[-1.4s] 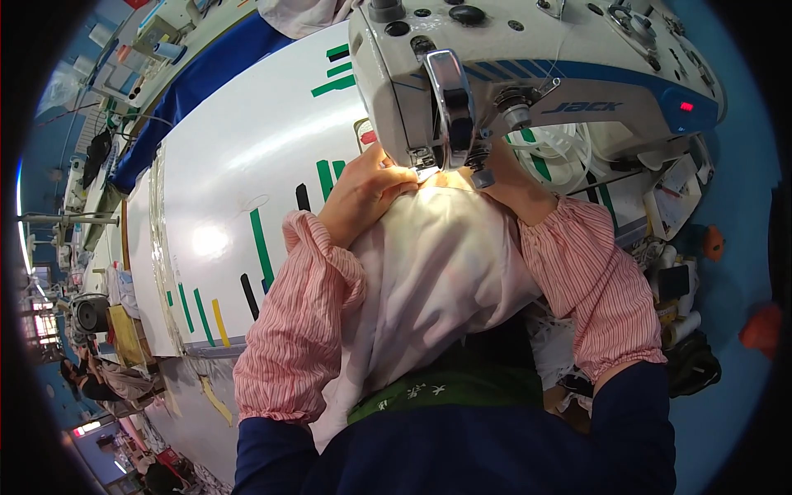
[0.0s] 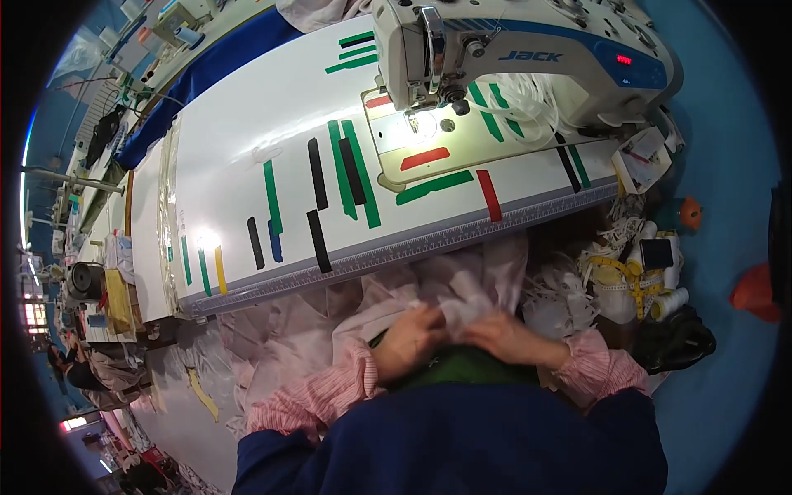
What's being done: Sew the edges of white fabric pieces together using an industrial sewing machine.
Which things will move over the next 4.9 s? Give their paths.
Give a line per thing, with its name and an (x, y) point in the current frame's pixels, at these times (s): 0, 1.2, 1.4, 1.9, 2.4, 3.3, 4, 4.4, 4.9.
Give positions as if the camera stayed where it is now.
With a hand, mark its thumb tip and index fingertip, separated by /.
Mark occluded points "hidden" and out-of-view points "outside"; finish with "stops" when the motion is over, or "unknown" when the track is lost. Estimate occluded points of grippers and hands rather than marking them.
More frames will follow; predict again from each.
pale pinkish-white garment: (396, 303) (430, 231) stops
left hand: (442, 337)/(447, 332) (402, 136)/(395, 140) (401, 135)/(393, 140) (402, 139)/(397, 130) (397, 135)/(394, 119) (403, 131)/(388, 117) (404, 136)/(392, 137) (405, 135)/(393, 135) (403, 129)/(391, 126)
right hand: (468, 337)/(470, 334) (429, 134)/(442, 127) (429, 139)/(436, 126) (428, 128)/(427, 107) (434, 124)/(429, 110) (455, 121)/(456, 111) (440, 129)/(447, 123) (431, 129)/(440, 127) (432, 117)/(431, 102)

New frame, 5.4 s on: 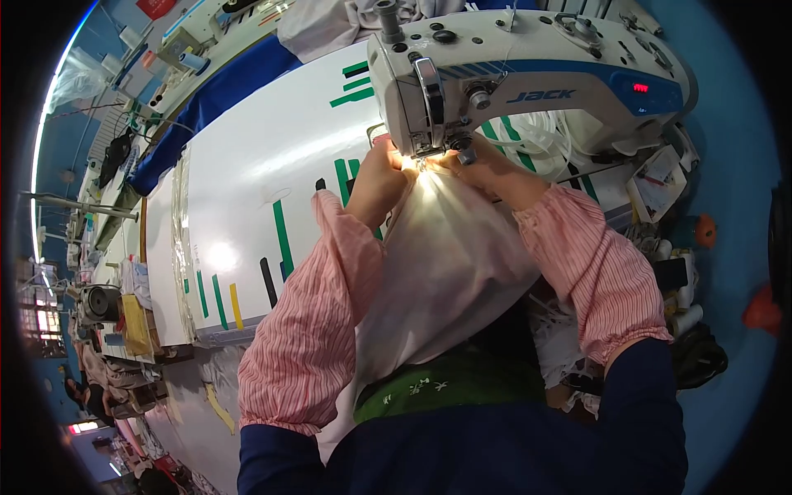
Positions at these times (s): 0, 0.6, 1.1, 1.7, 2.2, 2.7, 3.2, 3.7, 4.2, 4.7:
pale pinkish-white garment: (436, 272) (410, 276) (426, 265) (423, 264) (425, 262) (407, 273) (407, 279) (403, 291) (257, 218) (312, 193)
left hand: (413, 179)/(408, 164) (358, 251)/(357, 264) (344, 205)/(354, 177) (402, 224)/(411, 189) (402, 219)/(410, 179) (365, 252)/(371, 225) (361, 380)/(347, 351) (334, 429)/(328, 425) (100, 189)/(97, 178) (163, 129)/(159, 127)
right hand: (440, 160)/(439, 151) (515, 265)/(490, 257) (530, 189)/(516, 169) (453, 183)/(443, 171) (456, 177)/(439, 162) (464, 188)/(445, 171) (499, 219)/(477, 193) (497, 217)/(476, 192) (403, 309)/(395, 262) (412, 300)/(407, 267)

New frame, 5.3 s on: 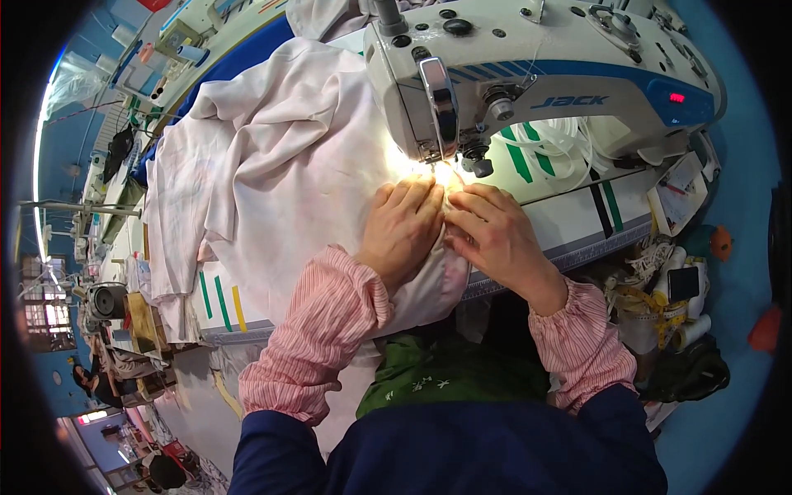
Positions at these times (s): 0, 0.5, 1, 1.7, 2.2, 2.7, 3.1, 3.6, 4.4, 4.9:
pale pinkish-white garment: (297, 192) (297, 189) (287, 198) (312, 234) (318, 224) (308, 236) (299, 207) (304, 195) (298, 198) (287, 186)
left hand: (436, 214)/(441, 186) (434, 200)/(436, 177) (420, 207)/(426, 196) (455, 393)/(474, 362) (450, 376)/(471, 348) (455, 386)/(477, 365) (450, 246)/(461, 236) (450, 220)/(455, 218) (448, 241)/(461, 208) (436, 219)/(450, 199)
right hand: (456, 236)/(452, 215) (458, 218)/(456, 201) (433, 206)/(445, 197) (461, 367)/(456, 381) (412, 314)/(409, 294) (477, 329)/(471, 324) (465, 340)/(456, 325) (468, 345)/(453, 328) (472, 324)/(462, 308) (465, 273)/(454, 257)

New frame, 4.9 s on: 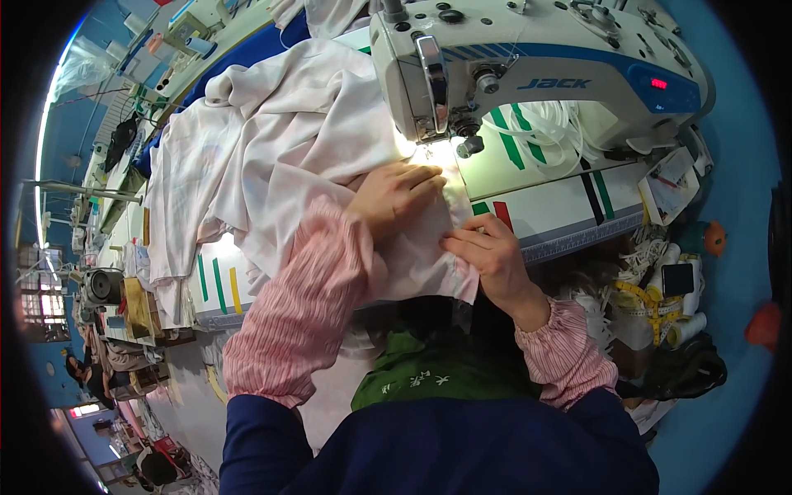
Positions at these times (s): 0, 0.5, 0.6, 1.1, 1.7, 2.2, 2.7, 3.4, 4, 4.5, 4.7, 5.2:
pale pinkish-white garment: (291, 167) (285, 164) (284, 164) (309, 185) (333, 192) (326, 189) (319, 188) (291, 155) (279, 142) (271, 145) (270, 145) (258, 138)
left hand: (432, 203)/(446, 184) (427, 190)/(435, 173) (425, 182)/(432, 169) (440, 267)/(450, 253) (437, 246)/(436, 243) (434, 250)/(436, 239) (443, 254)/(453, 234) (433, 213)/(443, 198) (418, 167)/(419, 159) (415, 167)/(417, 160) (417, 167)/(418, 158) (387, 155)/(388, 152)
right hand: (460, 256)/(448, 240) (450, 219)/(439, 206) (448, 207)/(435, 195) (470, 276)/(464, 263) (481, 262)/(483, 243) (457, 282)/(461, 251) (461, 283)/(462, 250) (455, 233)/(452, 206) (441, 189)/(440, 166) (446, 186)/(446, 163) (448, 184)/(448, 162) (357, 209)/(348, 186)

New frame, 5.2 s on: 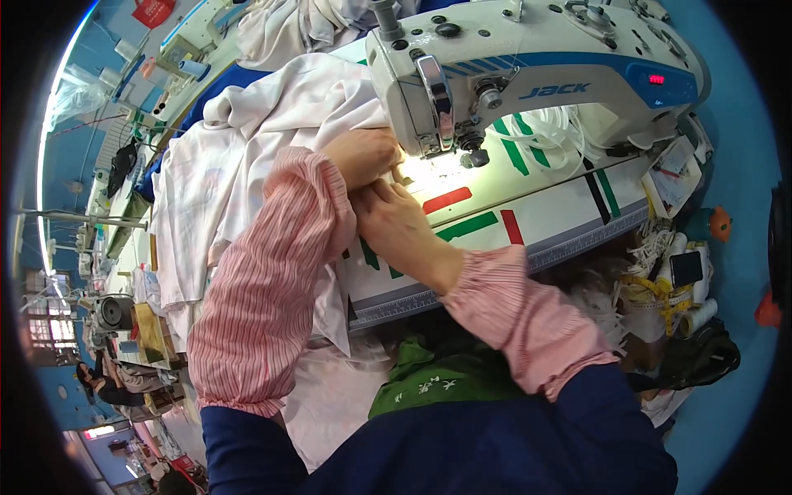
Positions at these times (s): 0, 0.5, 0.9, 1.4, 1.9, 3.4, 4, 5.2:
pale pinkish-white garment: (260, 161) (272, 173) (285, 181) (289, 175) (291, 177) (295, 186) (284, 180) (287, 173)
left hand: (391, 170)/(391, 166) (400, 191)/(402, 188) (437, 222)/(431, 188) (439, 217)/(436, 178) (459, 219)/(449, 200) (516, 215)/(529, 197) (384, 194)/(382, 192) (401, 188)/(402, 182)
right hand: (365, 225)/(354, 203) (393, 275)/(380, 256) (462, 288)/(453, 281) (461, 272)/(454, 260) (505, 169)/(507, 163) (532, 216)/(524, 183) (485, 189)/(482, 170) (476, 185)/(476, 164)

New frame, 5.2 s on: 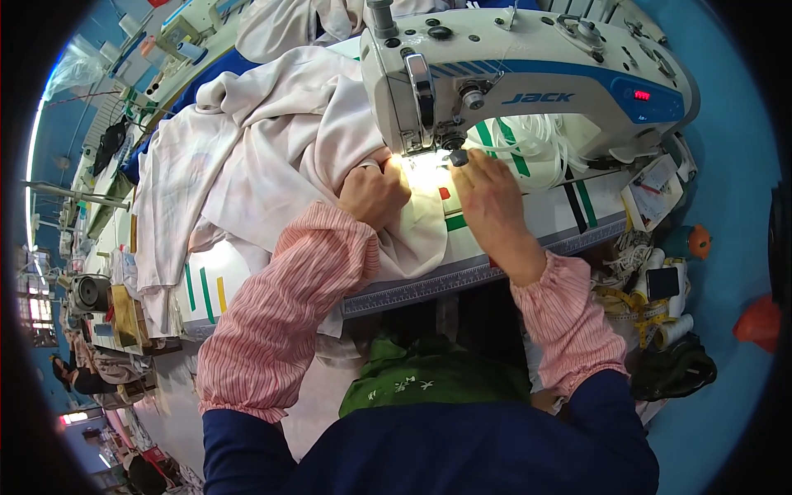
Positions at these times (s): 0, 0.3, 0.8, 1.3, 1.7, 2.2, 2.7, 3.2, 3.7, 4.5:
pale pinkish-white garment: (272, 161) (275, 156) (279, 154) (283, 153) (276, 152) (273, 154) (270, 155) (272, 156) (269, 157) (226, 205)
left hand: (383, 185)/(383, 180) (384, 187)/(382, 184) (381, 187)/(386, 167) (380, 186)/(389, 162) (383, 190)/(390, 164) (386, 188)/(389, 171) (386, 185)/(384, 181) (387, 186)/(384, 183) (388, 190)/(386, 187) (252, 239)/(252, 215)
right hand: (456, 188)/(458, 167) (436, 196)/(456, 165) (451, 186)/(482, 153) (460, 181)/(494, 154) (465, 180)/(497, 154) (468, 180)/(498, 154) (465, 175)/(486, 151) (442, 155)/(451, 155) (436, 190)/(443, 185) (430, 247)/(411, 228)

